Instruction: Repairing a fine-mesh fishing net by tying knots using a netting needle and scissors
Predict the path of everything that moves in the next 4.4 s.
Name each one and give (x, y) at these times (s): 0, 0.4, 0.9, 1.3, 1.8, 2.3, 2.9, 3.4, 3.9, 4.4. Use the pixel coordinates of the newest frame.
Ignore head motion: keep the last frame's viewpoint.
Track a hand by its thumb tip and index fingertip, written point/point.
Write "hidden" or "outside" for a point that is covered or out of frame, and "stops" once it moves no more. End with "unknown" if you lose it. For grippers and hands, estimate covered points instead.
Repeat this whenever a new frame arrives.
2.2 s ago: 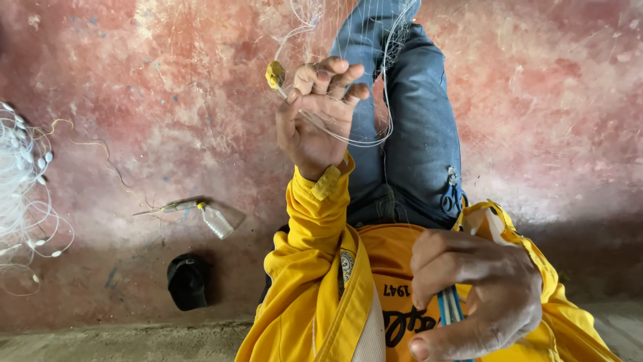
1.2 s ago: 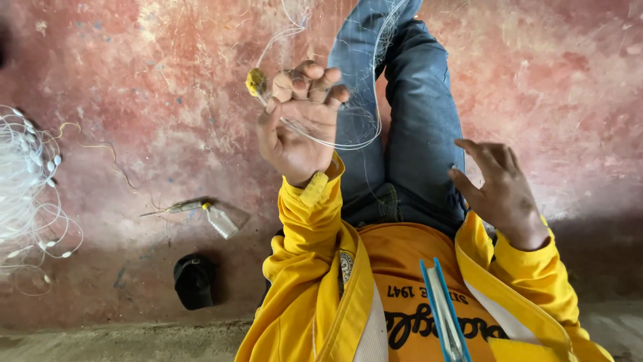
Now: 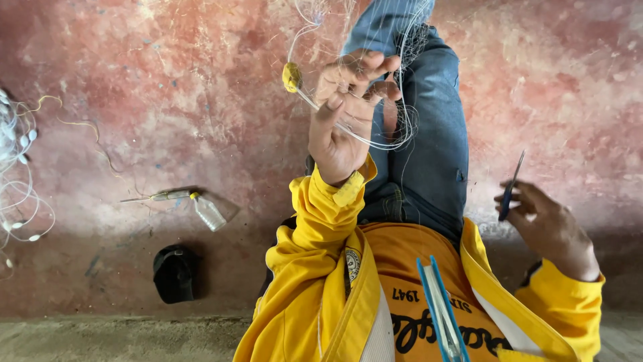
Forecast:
fine-mesh fishing net with yellow floats: (354, 68) (375, 74) (397, 75) (399, 74) (393, 77) (388, 78) (383, 70) (360, 61) (344, 51) (346, 58)
small blue-handled scissors: (510, 189) (488, 119) (468, 116) (470, 117) (470, 116) (468, 117) (480, 127) (461, 196) (465, 212) (459, 190)
left hand: (340, 98)/(361, 80) (359, 119)/(387, 111) (390, 134)/(416, 127) (395, 139)/(419, 131) (397, 135)/(417, 125) (394, 131)/(417, 127) (373, 107)/(401, 102) (346, 77)/(364, 70) (304, 74)/(327, 57) (307, 86)/(324, 67)
right hand: (500, 214)/(499, 189) (466, 139)/(490, 100) (452, 122)/(470, 100) (454, 122)/(472, 102) (459, 117)/(473, 99) (457, 120)/(471, 103) (461, 150)/(486, 110) (462, 214)/(460, 186) (476, 231)/(465, 210) (462, 208)/(462, 176)

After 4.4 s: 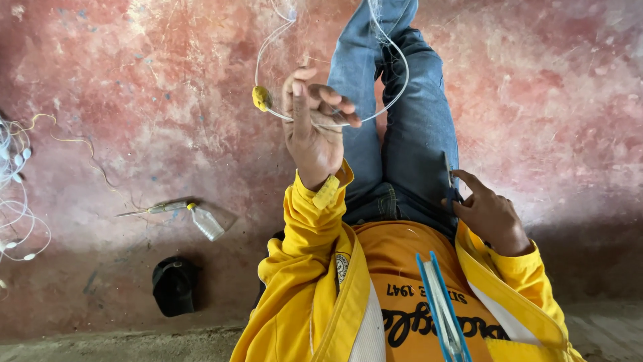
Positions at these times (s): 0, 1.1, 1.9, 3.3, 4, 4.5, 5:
fine-mesh fishing net with yellow floats: (332, 62) (325, 66) (373, 82) (430, 99) (411, 103) (397, 106) (385, 90)
left hand: (295, 90)/(311, 72) (293, 110)/(307, 112) (379, 150)/(400, 147) (396, 131)/(406, 116) (374, 129)/(379, 126) (357, 135)/(363, 130) (353, 145)/(359, 140)
right hand: (454, 203)/(453, 173) (448, 205)/(447, 186) (459, 133)/(401, 133) (496, 182)/(484, 189) (473, 189)/(460, 193) (461, 178)/(447, 184) (468, 171)/(440, 157)

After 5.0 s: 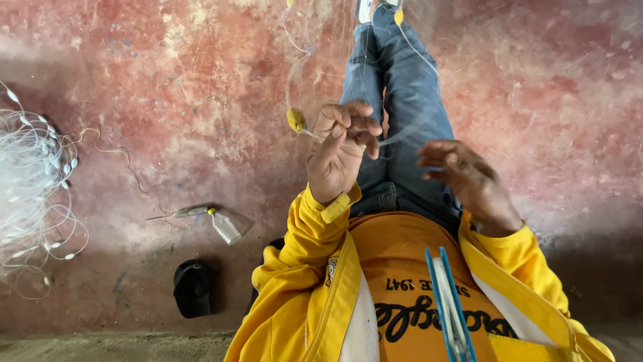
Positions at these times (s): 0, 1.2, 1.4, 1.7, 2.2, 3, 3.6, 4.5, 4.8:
fine-mesh fishing net with yellow floats: (367, 80) (334, 66) (328, 64) (335, 64) (339, 69) (341, 88) (354, 96) (341, 85) (343, 79)
turquoise netting needle: (451, 311) (418, 151) (424, 157) (425, 157) (445, 152) (500, 125) (410, 141) (447, 103) (534, 81)
left hand: (341, 130)/(346, 125) (332, 119)/(331, 112) (325, 111)/(323, 105) (332, 122)/(331, 114) (356, 135)/(339, 127) (367, 130)/(355, 129) (360, 136)/(353, 131) (377, 116)/(362, 116) (370, 112)/(355, 119)
right hand: (452, 156)/(429, 146) (388, 148)/(383, 133) (391, 150)/(386, 129) (389, 149)/(381, 128) (410, 152)/(402, 129) (471, 114)/(451, 105) (392, 127)/(390, 120) (401, 90)/(404, 84) (495, 64)/(494, 55)

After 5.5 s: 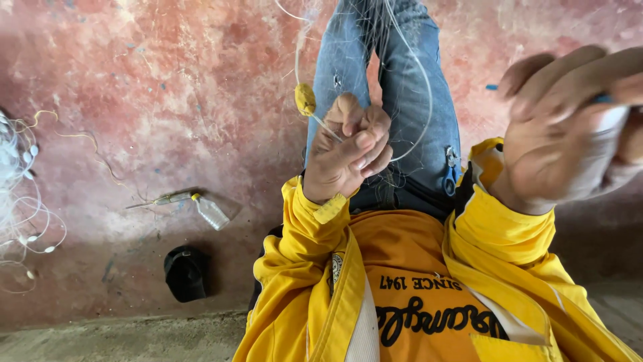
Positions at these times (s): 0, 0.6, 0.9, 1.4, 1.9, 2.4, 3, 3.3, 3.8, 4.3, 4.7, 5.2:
fine-mesh fishing net with yellow floats: (367, 80) (376, 82) (376, 86) (376, 82) (361, 75) (350, 72) (338, 76) (335, 73) (344, 69) (332, 68) (324, 71) (314, 78)
turquoise netting needle: (583, 97) (493, 150) (444, 147) (489, 143) (529, 157) (529, 184) (457, 139) (487, 190) (515, 197) (495, 156) (493, 176) (442, 142)
left hand: (371, 136)/(348, 134) (361, 135)/(341, 130) (359, 131)/(339, 127) (366, 124)/(342, 121) (379, 118)/(357, 115) (382, 117)/(358, 114) (363, 128)/(338, 125) (362, 116)/(338, 110) (399, 121)/(364, 109) (373, 113)/(345, 107) (367, 113)/(342, 109) (362, 119)/(338, 120)
right hand: (607, 108)/(602, 96) (436, 139)/(437, 149) (410, 139)/(395, 153) (424, 145)/(423, 143) (461, 175)/(472, 169) (444, 224)/(491, 191) (397, 135)/(428, 128) (409, 205)/(440, 194) (416, 205)/(442, 198) (408, 151)/(443, 142) (409, 158)/(424, 156) (388, 110)/(393, 104)

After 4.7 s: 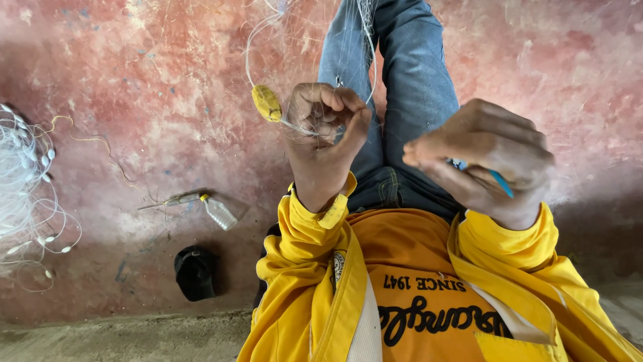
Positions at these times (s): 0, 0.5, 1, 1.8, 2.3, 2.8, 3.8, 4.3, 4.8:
fine-mesh fishing net with yellow floats: (321, 72) (311, 79) (316, 75) (326, 78) (322, 81) (319, 81) (301, 81) (311, 82) (325, 81)
turquoise netting needle: (490, 173) (440, 140) (450, 105) (428, 107) (421, 116) (413, 121) (427, 235) (423, 235) (412, 128)
left hand: (365, 112)/(339, 109) (359, 118)/(335, 119) (347, 109)/(326, 108) (359, 118)/(336, 118) (358, 120)/(333, 122) (353, 119)/(329, 127) (326, 111)/(305, 129) (354, 124)/(323, 119) (328, 119)/(333, 138)
right hand: (407, 156)/(420, 154) (387, 110)/(390, 103) (402, 88)/(403, 88) (382, 101)/(379, 97) (375, 106)/(376, 98) (370, 112)/(368, 104) (372, 231)/(353, 216) (380, 273)/(351, 216) (402, 89)/(391, 73)

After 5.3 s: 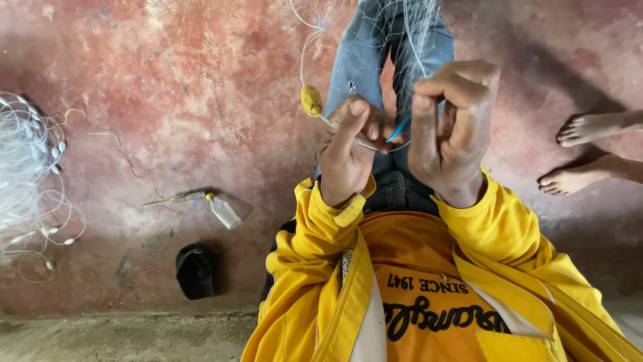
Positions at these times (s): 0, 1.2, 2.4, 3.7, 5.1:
fine-mesh fishing net with yellow floats: (368, 76) (354, 75) (340, 74) (355, 71) (382, 84)
turquoise netting needle: (410, 121) (557, 133) (490, 230) (430, 232) (412, 133)
left hand: (362, 103)/(371, 132) (359, 109)/(362, 115) (353, 108)/(343, 111) (385, 115)/(360, 109) (340, 138)/(377, 128)
right hand: (429, 93)/(426, 85) (605, 153)/(581, 129) (459, 231)/(430, 223) (402, 255)/(380, 226) (417, 121)/(417, 121)

